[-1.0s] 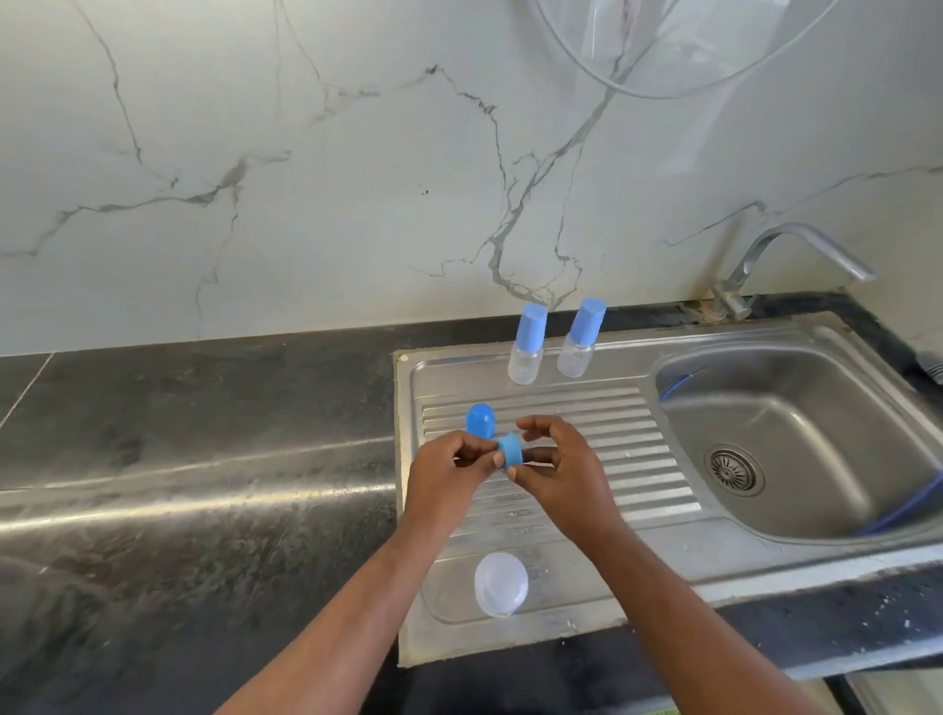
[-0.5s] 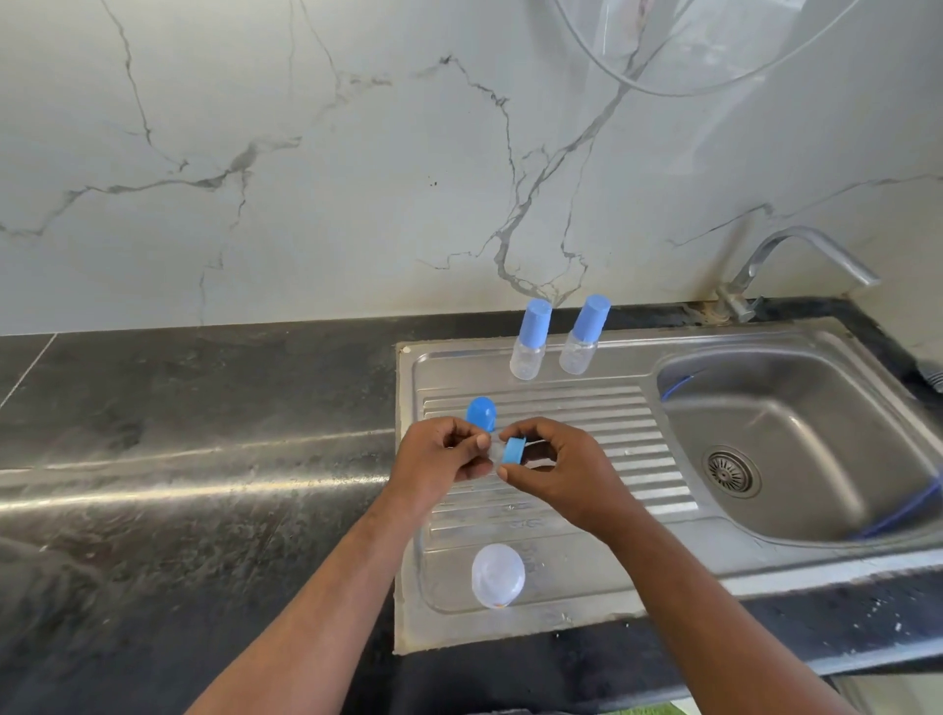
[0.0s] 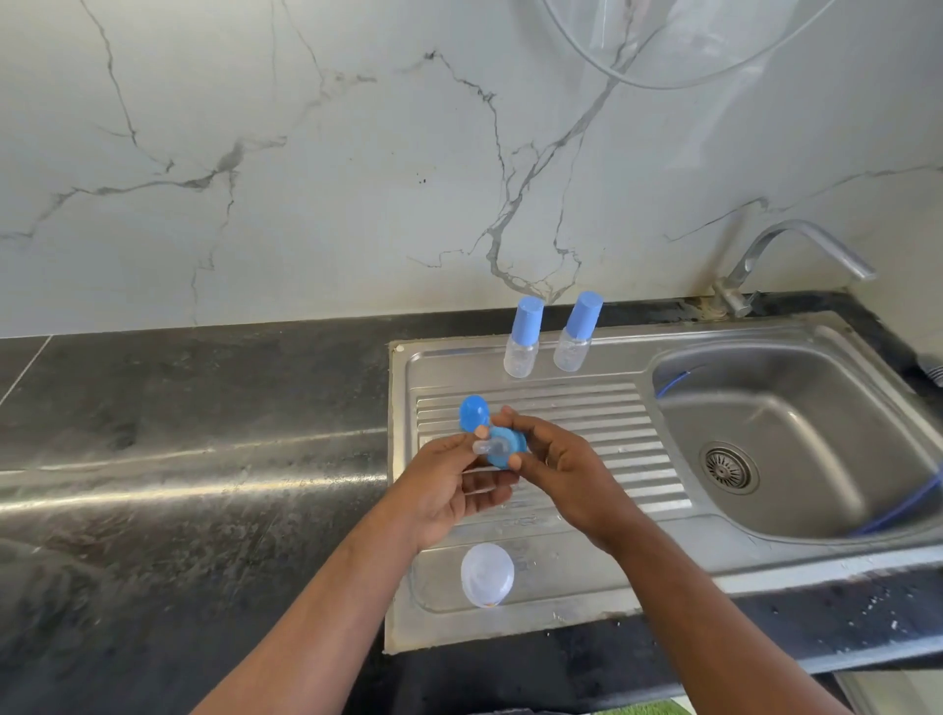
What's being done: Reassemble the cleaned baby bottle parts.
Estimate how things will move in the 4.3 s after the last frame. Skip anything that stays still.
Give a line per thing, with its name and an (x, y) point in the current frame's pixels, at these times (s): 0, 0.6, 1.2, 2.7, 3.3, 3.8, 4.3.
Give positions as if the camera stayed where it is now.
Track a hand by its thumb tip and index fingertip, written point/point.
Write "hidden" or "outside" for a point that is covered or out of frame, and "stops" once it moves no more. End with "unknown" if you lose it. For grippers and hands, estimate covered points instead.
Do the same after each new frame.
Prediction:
clear baby bottle body: (486, 575) (486, 575) (486, 575) (466, 495) (465, 466) (461, 451) (468, 454)
blue screw collar ring: (505, 447) (497, 438) (490, 445) (532, 499) (515, 463) (507, 444) (512, 446)
clear silicone nipple: (488, 447) (505, 435) (510, 441) (558, 502) (535, 463) (535, 442) (538, 444)
left hand: (492, 432)/(508, 445) (488, 421)/(497, 439) (509, 460)/(488, 420) (454, 477)/(458, 463) (455, 446)/(463, 436) (455, 436)/(461, 426) (459, 433)/(471, 428)
right hand: (508, 460)/(496, 421) (518, 433)/(518, 440) (514, 442)/(517, 436) (533, 527)/(536, 483) (525, 424)/(524, 491) (552, 393)/(537, 442) (515, 445)/(519, 414)

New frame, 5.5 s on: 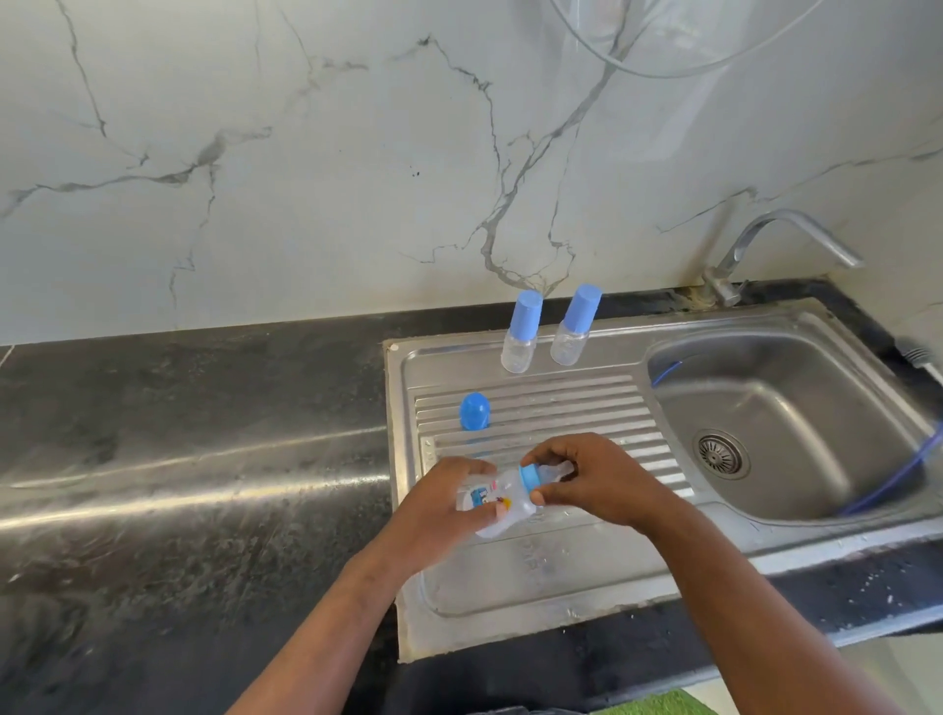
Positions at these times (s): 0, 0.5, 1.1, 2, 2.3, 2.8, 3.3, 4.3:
clear baby bottle body: (494, 501) (423, 486) (432, 475) (478, 457) (466, 441) (446, 432) (456, 441) (458, 344)
blue screw collar ring: (530, 476) (437, 452) (451, 440) hidden hidden hidden hidden hidden
clear silicone nipple: (554, 472) (447, 432) (463, 425) hidden hidden hidden hidden hidden
blue dome bottle cap: (474, 411) (473, 410) (488, 404) (500, 415) (489, 399) (463, 384) (477, 399) (468, 317)
left hand: (506, 506)/(495, 465) (451, 459)/(433, 450) (461, 445)/(456, 440) (512, 441)/(494, 421) (503, 442)/(482, 402) (461, 403)/(459, 401) (483, 416)/(469, 412) (433, 392)/(423, 364)
right hand: (530, 495)/(527, 465) (475, 418)/(463, 380) (506, 416)/(488, 378) (491, 413)/(497, 415) (470, 417)/(477, 404) (473, 368)/(459, 362) (475, 383)/(479, 393) (453, 342)/(472, 313)

